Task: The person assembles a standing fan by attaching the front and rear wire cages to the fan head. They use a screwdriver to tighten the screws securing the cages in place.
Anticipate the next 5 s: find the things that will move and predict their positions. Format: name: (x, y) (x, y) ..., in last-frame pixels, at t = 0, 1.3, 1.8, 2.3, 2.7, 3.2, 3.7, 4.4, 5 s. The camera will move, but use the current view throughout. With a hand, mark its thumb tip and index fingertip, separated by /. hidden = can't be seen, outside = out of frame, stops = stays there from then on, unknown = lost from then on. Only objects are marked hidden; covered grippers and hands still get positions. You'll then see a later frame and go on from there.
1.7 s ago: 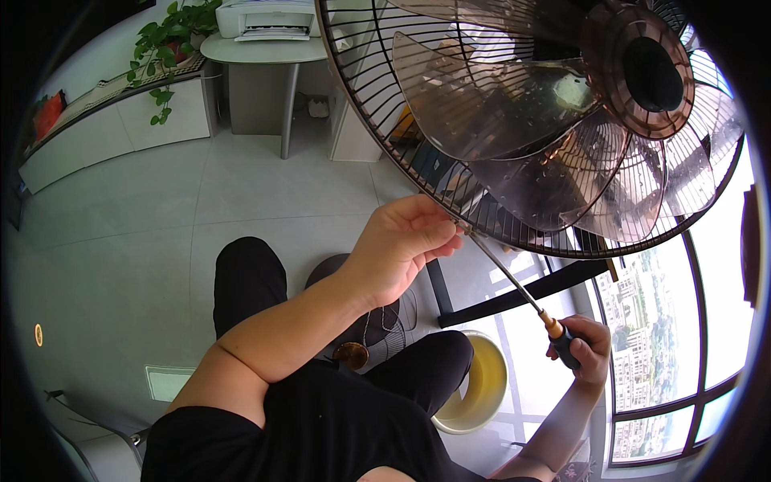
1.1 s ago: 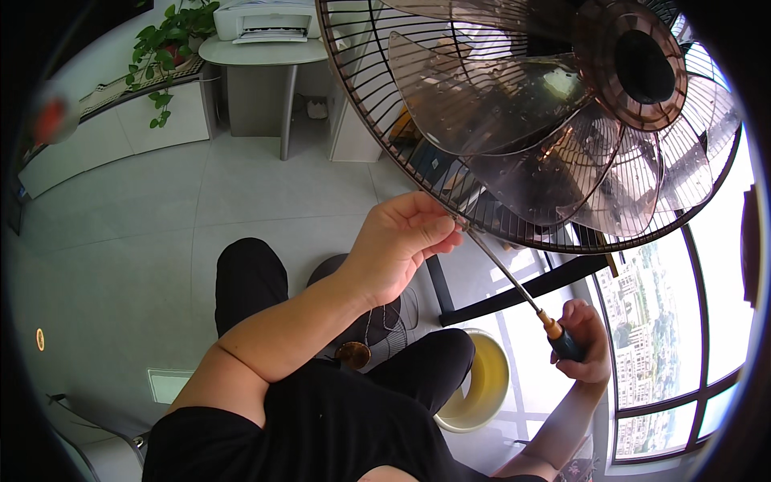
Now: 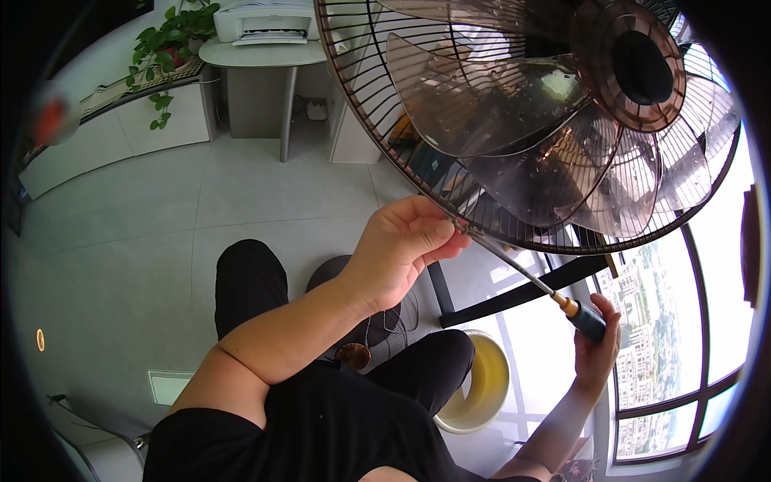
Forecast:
green and yellow screwdriver: (567, 305) (482, 345) (413, 335) (370, 332) (392, 342) (436, 377) (545, 362) (617, 242) (610, 233)
front wire fan cage with gold badge: (353, 357) (353, 357) (353, 357) (353, 357) (347, 357) (360, 362) (388, 353) (388, 370) (409, 352)
left hand: (446, 225)/(450, 217) (436, 217)/(453, 219) (381, 224)/(404, 225) (321, 296)/(313, 289) (328, 318)/(316, 306) (337, 350)/(326, 334) (327, 356)/(309, 339) (273, 369)/(253, 327) (249, 343)/(226, 295)
right hand: (613, 319)/(597, 297) (524, 353)/(504, 352) (447, 344)/(436, 345) (388, 349)/(382, 347) (411, 363)/(401, 362) (466, 394)/(447, 389) (531, 398)/(533, 379) (616, 250)/(628, 241) (611, 244)/(623, 236)

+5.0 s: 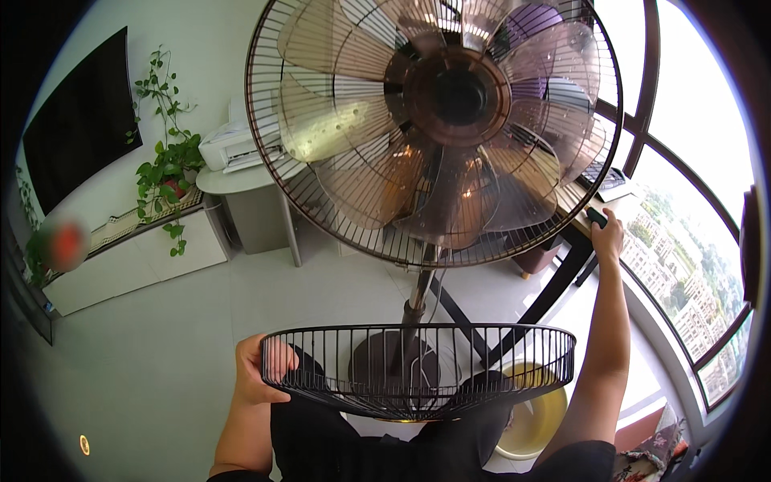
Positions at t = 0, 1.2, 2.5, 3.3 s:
front wire fan cage with gold badge: (417, 380) (488, 156) (467, 110) (471, 104)
left hand: (291, 394)/(269, 366) (224, 134)/(251, 113) (241, 93)/(261, 81) (239, 82)/(265, 83)
right hand: (598, 225)/(607, 210) (625, 196)/(636, 162) (619, 157)/(617, 134) (616, 149)/(613, 129)

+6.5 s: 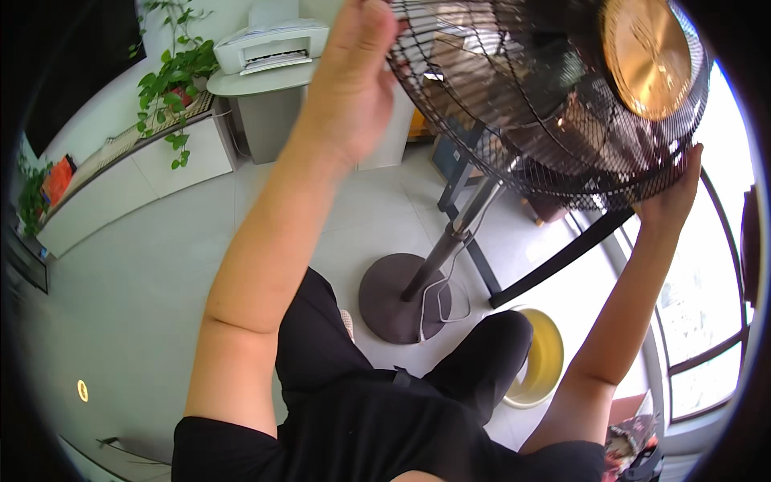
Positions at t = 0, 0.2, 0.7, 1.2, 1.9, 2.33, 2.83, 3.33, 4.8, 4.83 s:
front wire fan cage with gold badge: (638, 58) (643, 51) (650, 57) (650, 54) (653, 92) (659, 97) (658, 100) (638, 92) (668, 165) (673, 165)
left hand: outside outside outside/(409, 3) outside (440, 22)/(422, 3) (454, 29)/outside (440, 18)/outside outside outside outside
right hand: (695, 150)/(670, 129) (698, 144)/(673, 124) (696, 144)/(673, 124) (696, 141)/(669, 122) (687, 164)/(661, 133) (685, 169)/(669, 139) (686, 176)/(673, 145) (685, 172)/(676, 145) (692, 223)/(686, 187) (693, 225)/(684, 187)

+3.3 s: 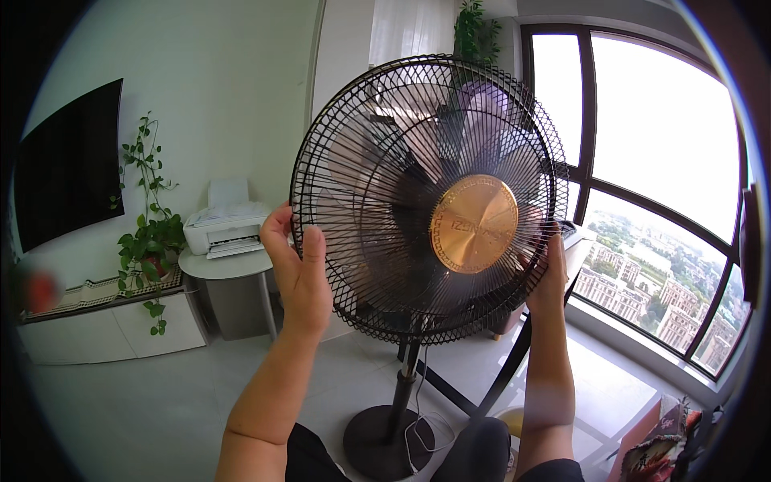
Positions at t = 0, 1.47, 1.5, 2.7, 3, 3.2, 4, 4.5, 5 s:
front wire fan cage with gold badge: (473, 223) (501, 263) (506, 260) (465, 257) (473, 233) (473, 228) (464, 222) stops
left hand: (310, 229)/(297, 208) (307, 260)/(280, 192) (300, 255)/(283, 189) (359, 85)/(349, 84) (358, 83)/(356, 83) (356, 83)/(354, 83) (347, 77)/(354, 80) (341, 76)/(349, 79) (344, 82)/(353, 80)
right hand: (556, 235)/(545, 219) (581, 265)/(567, 242) (584, 265)/(565, 244) (560, 250)/(540, 244) (562, 239)/(544, 238) (562, 236)/(546, 235) (560, 238)/(544, 243) stops

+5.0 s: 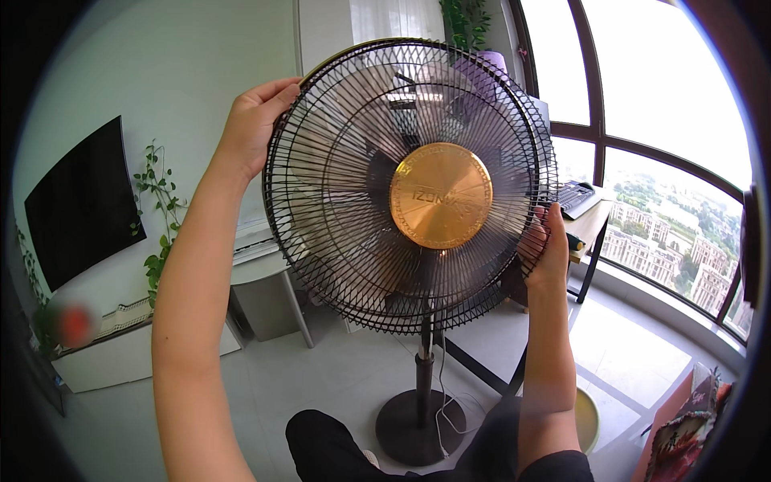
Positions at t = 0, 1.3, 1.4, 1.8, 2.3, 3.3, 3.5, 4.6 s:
front wire fan cage with gold badge: (440, 195) (484, 181) (486, 182) (483, 189) (482, 191) (467, 193) (462, 194) (439, 203)
left hand: (295, 85)/(307, 80) (286, 203)/(283, 181) (285, 203)/(284, 181) (284, 202)/(285, 181) (282, 204)/(284, 183) (328, 215)/(279, 184) (323, 215)/(278, 190) (285, 203)/(266, 172)
right hand: (558, 203)/(539, 211) (584, 192)/(552, 190) (585, 193)/(552, 191) (582, 197)/(548, 194) (577, 195)/(542, 191) (567, 195)/(545, 205) (564, 194)/(542, 195) (555, 200)/(535, 194)

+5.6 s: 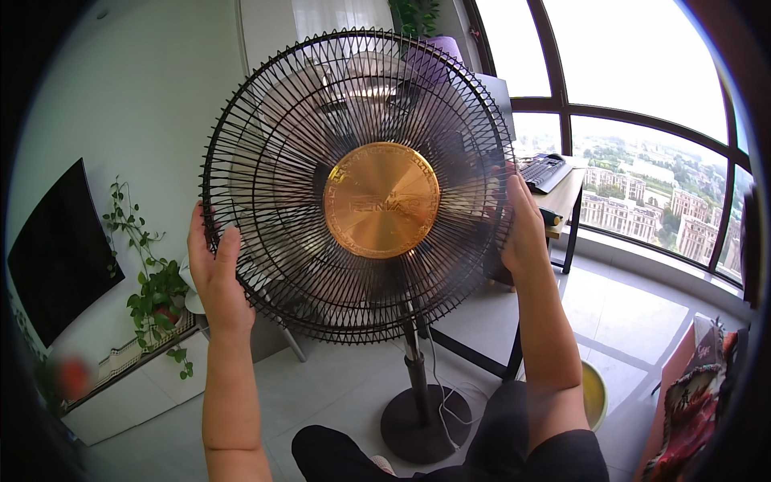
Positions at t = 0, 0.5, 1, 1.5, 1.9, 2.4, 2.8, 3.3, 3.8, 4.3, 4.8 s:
front wire fan cage with gold badge: (381, 200) (375, 202) (355, 203) (336, 205) (338, 202) (341, 211) (351, 210) (381, 255) (388, 352) (390, 369) (378, 356)
left hand: (223, 227)/(214, 202) (220, 231)/(214, 204) (205, 229)/(202, 207) (190, 225)/(191, 205) (174, 223)/(199, 198) (184, 227)/(208, 201) (187, 231)/(209, 207) (191, 278)/(189, 247) (258, 383)/(242, 369) (301, 393)/(280, 373) (285, 373)/(268, 357)
right hand: (515, 177)/(498, 165) (512, 177)/(496, 162) (500, 180)/(488, 159) (499, 187)/(494, 160) (504, 201)/(502, 160) (499, 203)/(510, 160) (510, 187)/(516, 154) (540, 219)/(537, 186) (575, 201)/(552, 168) (289, 70)/(295, 54) (299, 56)/(300, 47)

